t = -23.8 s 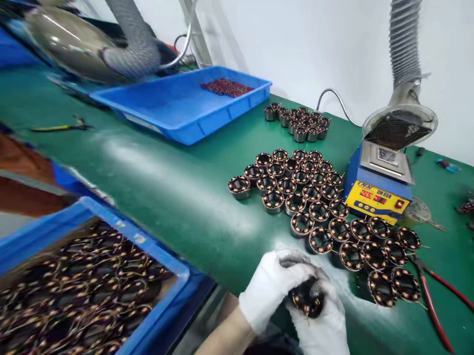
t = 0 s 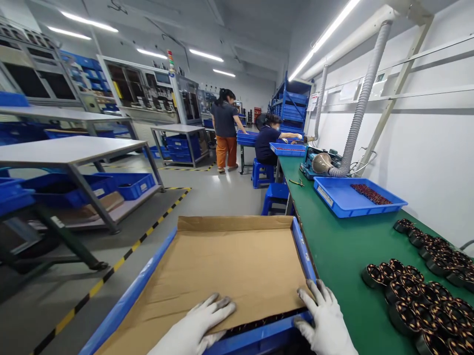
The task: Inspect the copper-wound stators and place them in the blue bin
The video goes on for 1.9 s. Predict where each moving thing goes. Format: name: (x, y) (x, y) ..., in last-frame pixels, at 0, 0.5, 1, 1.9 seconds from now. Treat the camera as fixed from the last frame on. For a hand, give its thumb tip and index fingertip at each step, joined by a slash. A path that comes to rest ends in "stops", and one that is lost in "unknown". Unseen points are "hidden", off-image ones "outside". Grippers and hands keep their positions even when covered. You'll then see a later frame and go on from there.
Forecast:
brown cardboard sheet: (222, 276) (223, 281) (220, 290) (219, 287)
left hand: (211, 332)/(234, 306) (181, 258)/(190, 230) (146, 318)/(194, 256) (246, 329)/(274, 284)
right hand: (297, 321)/(297, 290) (287, 318)/(289, 298) (276, 312)/(283, 296) (292, 305)/(292, 289)

